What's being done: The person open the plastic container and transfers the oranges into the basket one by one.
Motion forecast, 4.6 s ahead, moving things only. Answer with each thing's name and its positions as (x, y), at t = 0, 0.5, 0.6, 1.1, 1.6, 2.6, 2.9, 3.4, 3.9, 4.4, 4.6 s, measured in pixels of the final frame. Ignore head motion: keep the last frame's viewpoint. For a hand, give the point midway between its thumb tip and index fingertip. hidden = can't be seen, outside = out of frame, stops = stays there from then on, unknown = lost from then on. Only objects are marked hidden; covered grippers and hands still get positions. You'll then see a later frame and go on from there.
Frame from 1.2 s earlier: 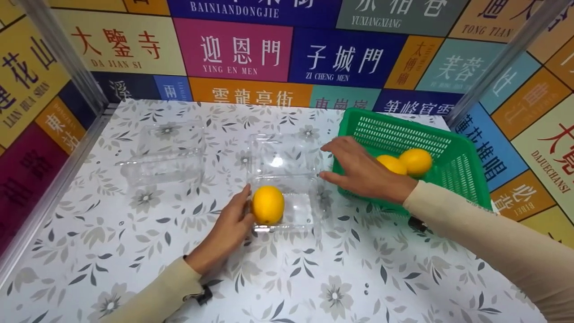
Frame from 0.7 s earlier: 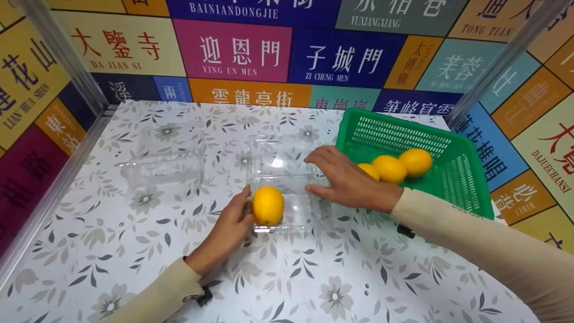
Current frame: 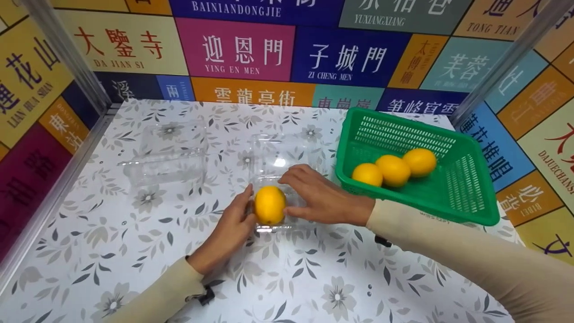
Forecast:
orange: (270, 205) (270, 205) (270, 205) (270, 205) (276, 203) (288, 198) (294, 192) (310, 178) (328, 163) (349, 154) (355, 152)
right hand: (287, 193) (274, 201) (273, 202) (269, 201) (276, 198) (289, 193) (296, 187) (310, 174) (327, 159) (348, 147) (354, 146)

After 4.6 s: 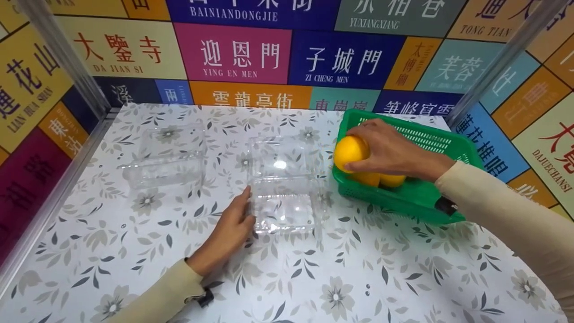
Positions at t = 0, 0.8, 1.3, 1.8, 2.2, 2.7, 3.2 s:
orange: (352, 153) (380, 160) (402, 170) (417, 180) (425, 190) (426, 194) (427, 195)
right hand: (351, 148) (378, 156) (398, 164) (412, 173) (421, 187) (420, 192) (418, 191)

